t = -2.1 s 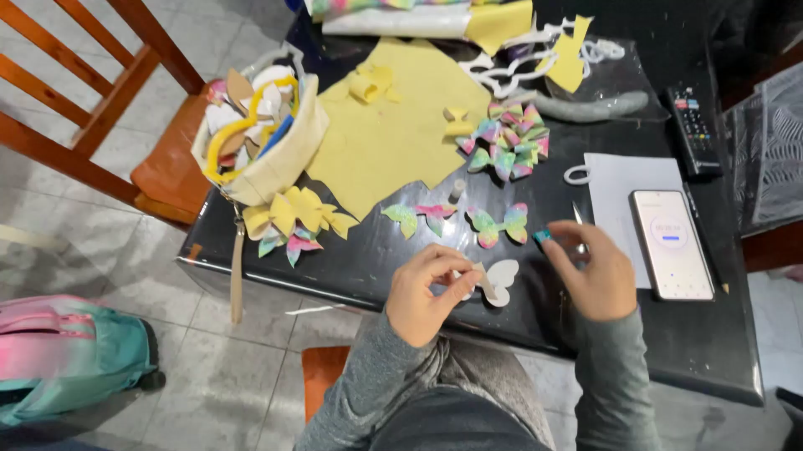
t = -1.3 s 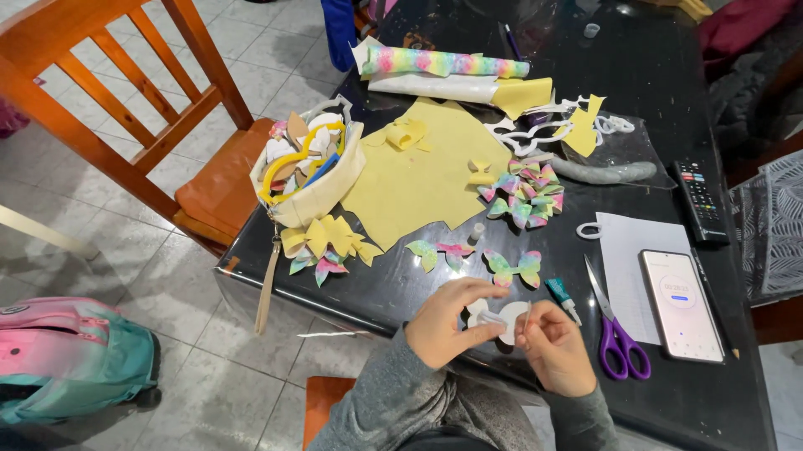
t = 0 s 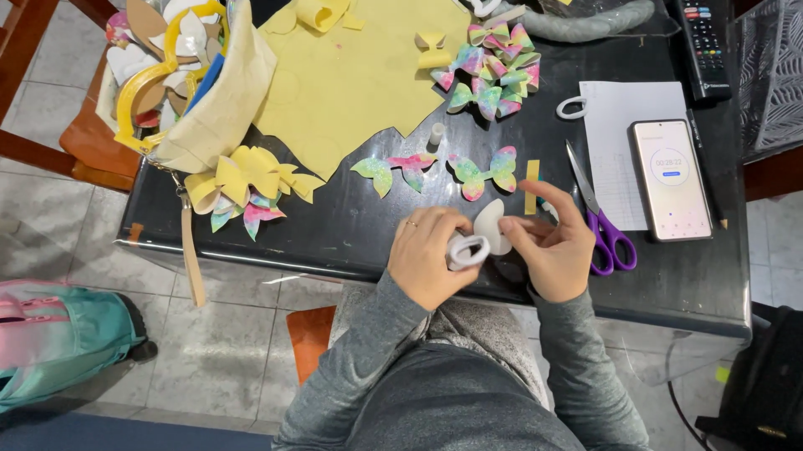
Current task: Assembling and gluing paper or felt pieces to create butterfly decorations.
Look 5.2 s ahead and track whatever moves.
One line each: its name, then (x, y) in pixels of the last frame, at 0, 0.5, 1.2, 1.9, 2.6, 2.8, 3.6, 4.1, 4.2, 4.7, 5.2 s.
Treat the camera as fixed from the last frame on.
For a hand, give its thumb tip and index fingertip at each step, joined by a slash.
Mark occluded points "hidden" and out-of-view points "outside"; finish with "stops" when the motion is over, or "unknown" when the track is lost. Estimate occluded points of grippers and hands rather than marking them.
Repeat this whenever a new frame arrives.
rainbow butterfly bow with white back: (483, 234) (494, 246) (478, 232) (470, 228) (474, 226) (475, 226) (479, 227) (478, 225) (478, 226) (474, 226) (468, 219)
white hair tie: (468, 251) (490, 260) (489, 245) (492, 253) (494, 253) (494, 253) (487, 249) (481, 245) (481, 246) (478, 246) (474, 245)
narrow yellow strip: (532, 187) (516, 174) (542, 239) (521, 247) (524, 248) (524, 249) (522, 244) (517, 238) (517, 237) (515, 235) (507, 236)
left hand: (480, 261)/(467, 231) (477, 263)/(479, 233) (476, 251)/(483, 239) (481, 254)/(481, 232) (491, 252)/(487, 233) (492, 251)/(487, 234) (486, 237)/(484, 222) (485, 237)/(480, 221) (484, 235)/(479, 220) (487, 236)/(479, 220) (480, 232)/(473, 219)
right hand: (507, 220)/(528, 185) (502, 211)/(511, 173) (557, 241)/(558, 236) (502, 246)/(526, 230) (502, 245)/(527, 233) (503, 244)/(528, 232) (495, 239)/(526, 226) (496, 236)/(532, 219) (497, 235)/(532, 218) (494, 235)/(529, 212) (556, 228)/(563, 220)

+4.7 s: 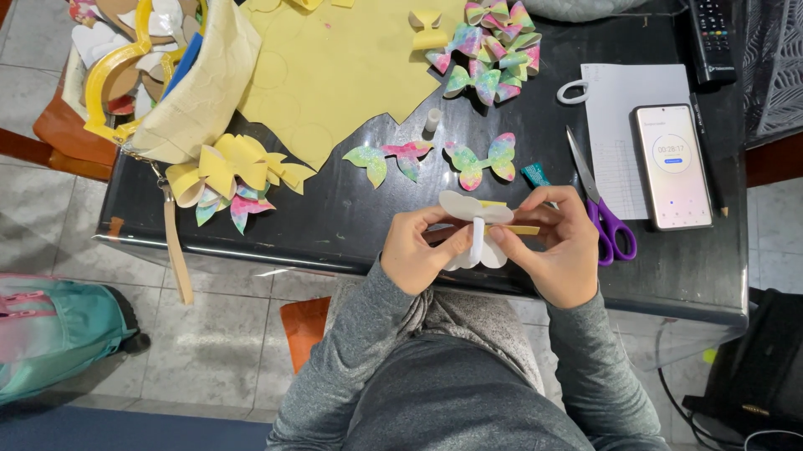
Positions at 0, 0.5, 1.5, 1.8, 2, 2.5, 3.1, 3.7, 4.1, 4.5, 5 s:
rainbow butterfly bow with white back: (477, 227) (471, 226) (456, 211) stops
white hair tie: (477, 241) (472, 240) (457, 223) stops
narrow yellow strip: (514, 229) (506, 230) (490, 218) stops
left hand: (486, 230)/(478, 214) (479, 227)/(471, 213) (465, 214)/(456, 202) (465, 213)/(458, 203) (464, 214)/(457, 203) (462, 212)/(454, 206) stops
right hand: (493, 230)/(529, 205) (556, 222)/(563, 213) (504, 223)/(506, 228) (505, 224)/(506, 228) (504, 224)/(505, 228) (498, 227)/(502, 229) stops

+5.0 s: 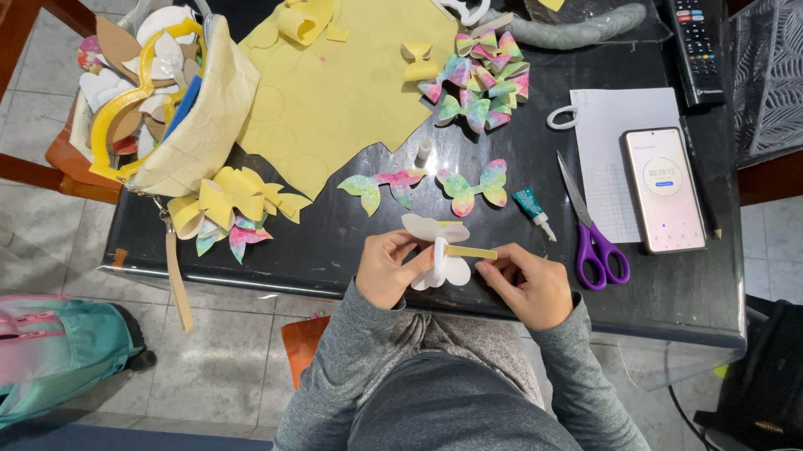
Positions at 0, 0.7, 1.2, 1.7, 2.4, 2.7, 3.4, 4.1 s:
right hand: (484, 265)/(488, 264) (484, 272)/(495, 277) (503, 278)/(524, 302) (504, 291)/(520, 309) (497, 298)/(520, 317) (493, 294)/(503, 303) (492, 302)/(507, 316) (493, 306)/(507, 322)

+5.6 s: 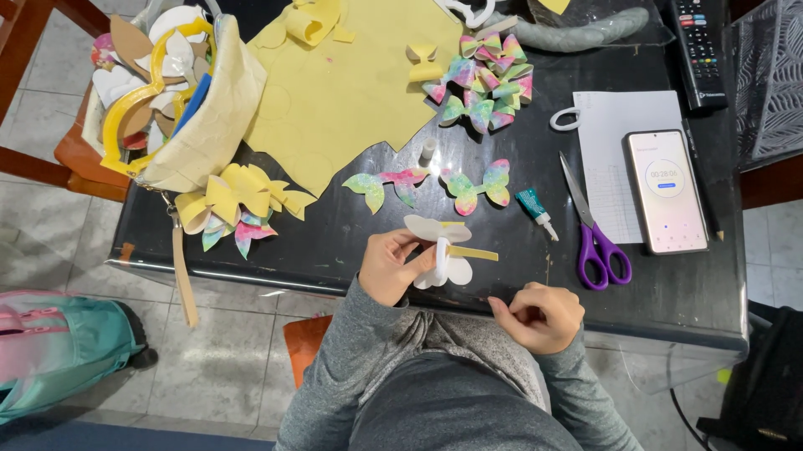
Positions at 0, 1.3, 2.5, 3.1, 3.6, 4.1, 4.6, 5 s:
rainbow butterfly bow with white back: (439, 248) (438, 247) (439, 247) (438, 248) (438, 249) (439, 249) (447, 251) (456, 251)
white hair tie: (442, 261) (441, 259) (441, 260) (440, 261) (441, 261) (441, 262) (448, 262) (458, 267)
narrow yellow strip: (473, 253) (473, 251) (473, 253) (472, 254) (473, 254) (473, 254) (481, 246) (488, 247)
right hand: (492, 298)/(511, 311) (496, 304)/(512, 314) (497, 304)/(515, 318) (481, 300)/(503, 310) (498, 309)/(515, 327) (495, 286)/(517, 281) (467, 249)/(491, 224) (466, 248)/(489, 241)

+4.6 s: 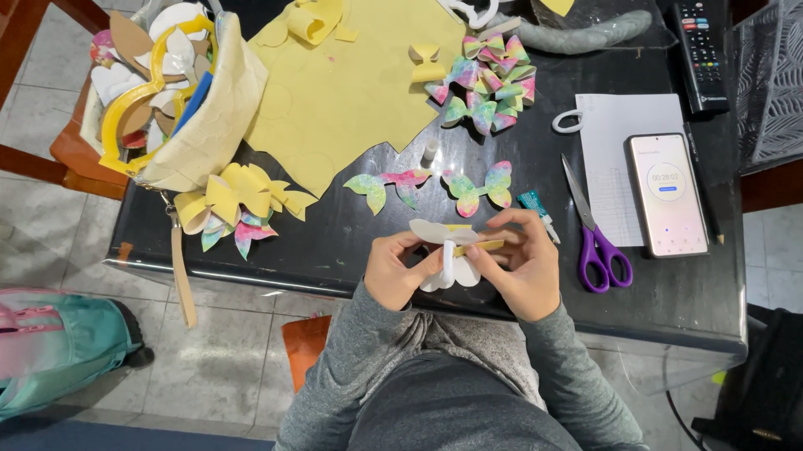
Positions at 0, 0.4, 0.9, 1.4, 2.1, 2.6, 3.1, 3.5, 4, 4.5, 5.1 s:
rainbow butterfly bow with white back: (447, 251) (456, 250) (476, 259) (478, 266) (500, 310) (501, 342) (497, 346) (493, 343) (483, 337) (490, 336) (489, 269)
white hair tie: (448, 262) (458, 266) (478, 278) (485, 285) hidden hidden hidden hidden hidden hidden (493, 292)
narrow yellow strip: (481, 246) (488, 247) (471, 225) (469, 231) (484, 260) (516, 301) (492, 317) (481, 330) (478, 333) (495, 334) (456, 271)
left hand: (454, 252)/(446, 239) (461, 252)/(449, 243) (471, 259)/(472, 245) (477, 264)/(472, 256) (486, 287)/(489, 283) (482, 334)/(490, 322) (478, 344)/(488, 333) (467, 344)/(484, 333) (455, 338)/(461, 336) (469, 353)/(487, 338) (482, 275)/(476, 261)
right hand: (467, 248)/(491, 224) (466, 247)/(489, 240) (481, 254)/(484, 252) (484, 259)/(490, 259) (505, 304)/(502, 286) (506, 327)/(513, 312) (508, 338)/(506, 324) (504, 329)/(500, 329) (503, 320)/(498, 329) (503, 327)/(505, 332) (491, 277)/(514, 232)

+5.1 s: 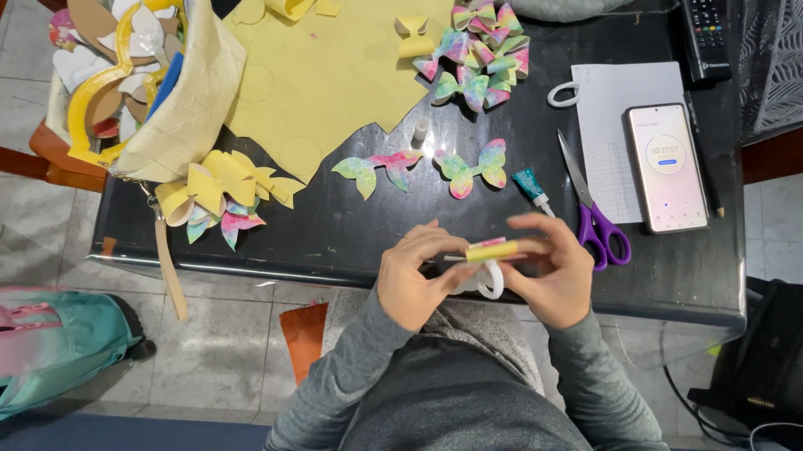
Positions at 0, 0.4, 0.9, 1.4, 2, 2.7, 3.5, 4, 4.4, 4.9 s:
rainbow butterfly bow with white back: (487, 256) (481, 246) (482, 243) (478, 232) (478, 213) (475, 234) (470, 240) (476, 244) (478, 251) (468, 246)
white hair tie: (491, 279) (488, 261) (486, 259) (478, 254) (473, 238) (464, 233) (461, 234) (465, 244) (465, 250) (456, 242)
narrow yellow strip: (452, 258) (454, 248) (452, 245) (451, 242) (486, 236) (489, 236) (488, 240) (489, 251) (489, 260) (483, 245)
left hand: (479, 262)/(473, 248) (472, 253)/(462, 242) (473, 253)/(465, 247) (474, 249)/(471, 243) (465, 277)/(478, 235) (477, 243)/(470, 215) (482, 247)/(477, 225) (479, 253)/(471, 235) (484, 259)/(474, 241) (473, 252)/(465, 235)
right hand: (488, 263)/(513, 216) (481, 250)/(523, 206) (475, 248)/(526, 215) (479, 242)/(530, 228) (475, 246)/(520, 216) (480, 244)/(516, 218) (499, 234)/(511, 218) (484, 246)/(511, 226) (482, 254)/(521, 229) (486, 252)/(509, 224)

